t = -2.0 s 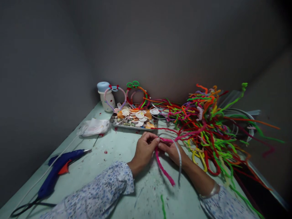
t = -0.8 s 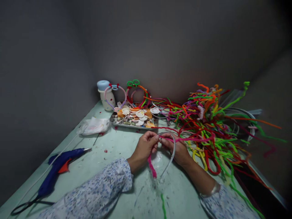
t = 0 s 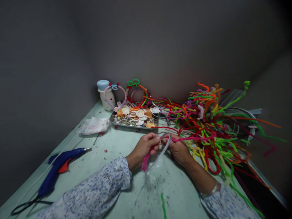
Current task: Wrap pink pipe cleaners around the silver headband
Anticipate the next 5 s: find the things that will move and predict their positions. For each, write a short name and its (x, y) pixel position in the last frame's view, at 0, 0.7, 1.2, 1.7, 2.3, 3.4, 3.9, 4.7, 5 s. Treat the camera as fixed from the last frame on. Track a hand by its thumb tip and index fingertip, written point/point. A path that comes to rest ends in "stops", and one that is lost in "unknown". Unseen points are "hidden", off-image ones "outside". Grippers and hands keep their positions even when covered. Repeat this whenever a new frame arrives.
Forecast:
pink pipe cleaner: (165, 137) (161, 133) (161, 133) (162, 132) (158, 131) stops
left hand: (162, 137)/(159, 140) (158, 136)/(157, 138) (159, 138)/(159, 140) (159, 137)/(159, 139) (156, 134)/(157, 138) (155, 133)/(157, 136) (156, 136)/(158, 135) stops

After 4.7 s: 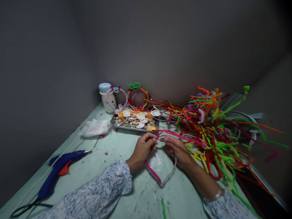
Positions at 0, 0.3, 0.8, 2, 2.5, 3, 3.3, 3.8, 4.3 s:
pink pipe cleaner: (159, 135) (159, 136) (159, 137) (163, 139) (162, 143) (163, 142) (160, 144) (162, 142) (162, 145)
left hand: (157, 139)/(158, 139) (157, 139)/(158, 139) (157, 141)/(158, 139) (156, 142)/(158, 140) (154, 143)/(158, 141) (155, 142)/(158, 140) (154, 143)/(158, 142) (158, 138)/(156, 141) (156, 143)/(155, 145)

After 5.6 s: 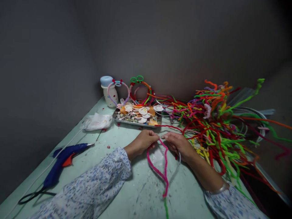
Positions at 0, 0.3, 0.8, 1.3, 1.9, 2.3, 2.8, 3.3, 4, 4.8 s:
silver headband: (163, 137) (164, 138) (164, 138) (165, 137) (164, 137) (164, 137) (164, 138) (164, 136) (169, 132) (171, 136)
left hand: (159, 139)/(157, 141) (158, 139)/(158, 140) (160, 135)/(159, 139) (158, 138)/(159, 140) (159, 139)/(159, 139) (158, 139)/(159, 140) (158, 139)/(159, 140) (157, 137)/(158, 136) (160, 133)/(160, 135) (164, 136)/(163, 138)

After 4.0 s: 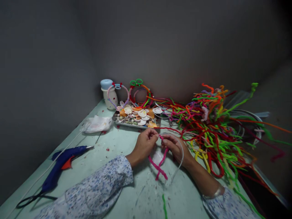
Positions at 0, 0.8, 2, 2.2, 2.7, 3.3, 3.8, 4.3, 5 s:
silver headband: (168, 134) (170, 138) (165, 128) (168, 129) (169, 141) (169, 139) (170, 142) (169, 140) (168, 139)
pink pipe cleaner: (162, 139) (163, 142) (162, 133) (164, 131) (168, 134) (170, 132) (173, 136) (172, 133) (172, 133)
left hand: (159, 135)/(158, 137) (163, 139)/(161, 141) (158, 133)/(156, 134) (156, 130)/(154, 132) (163, 139)/(163, 140) (165, 139)/(163, 139) (166, 144)/(165, 144) (164, 140)/(163, 140) (165, 138)/(164, 139)
right hand: (163, 140)/(161, 139) (163, 140)/(162, 140) (170, 137)/(171, 134) (169, 139)/(166, 140) (170, 136)/(165, 139) (170, 138)/(169, 140) (171, 142)/(171, 144) (169, 140)/(169, 141) (169, 139)/(169, 140)

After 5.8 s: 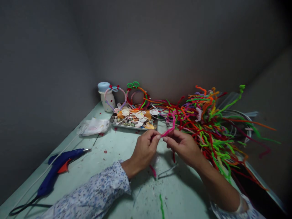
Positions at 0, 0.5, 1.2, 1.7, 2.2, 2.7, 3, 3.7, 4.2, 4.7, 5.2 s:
silver headband: (163, 137) (169, 146) (166, 139) (165, 139) (165, 139) (164, 140) (169, 142) (168, 142) (165, 141) stops
pink pipe cleaner: (167, 133) (170, 137) (168, 133) (169, 135) (169, 138) (169, 141) (170, 140) (170, 147) (165, 149) (166, 148) (164, 142)
left hand: (159, 136)/(162, 138) (164, 143)/(165, 147) (162, 136)/(163, 140) (162, 139)/(162, 139) (160, 138)/(161, 140) (159, 138)/(160, 140) (163, 139)/(164, 141) (163, 139)/(164, 142) (161, 139)/(163, 142) stops
right hand: (163, 137)/(163, 139) (172, 131)/(168, 122) (165, 140)/(164, 139) (166, 139)/(165, 138) (168, 141)/(163, 140) (167, 142)/(161, 141) (170, 140)/(169, 141) (165, 140)/(168, 142) (164, 141)/(165, 143) (167, 142)/(164, 142) (167, 143)/(164, 144)

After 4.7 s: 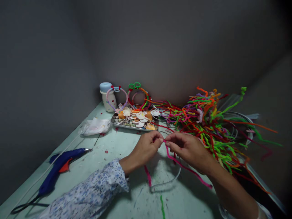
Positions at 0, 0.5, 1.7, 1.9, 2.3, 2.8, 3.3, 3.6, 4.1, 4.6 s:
pink pipe cleaner: (167, 148) (164, 143) (163, 138) (163, 138) (164, 140) (166, 141) (165, 138) (164, 137) (166, 133) (167, 132)
left hand: (162, 140)/(164, 143) (161, 140)/(162, 143) (165, 140)/(164, 138) (166, 141)/(165, 138) (167, 140)/(165, 139) (168, 140)/(166, 139) (165, 136)/(163, 136) (163, 135)/(163, 134) (164, 137)/(162, 138) (163, 137)/(161, 139)
right hand: (168, 143)/(165, 143) (168, 144)/(165, 145) (169, 137)/(169, 145) (168, 138)/(168, 144) (166, 149)/(164, 146) (168, 138)/(165, 133) (171, 132)/(170, 139) (169, 134)/(165, 142) (169, 137)/(168, 141) (167, 138)/(168, 141)

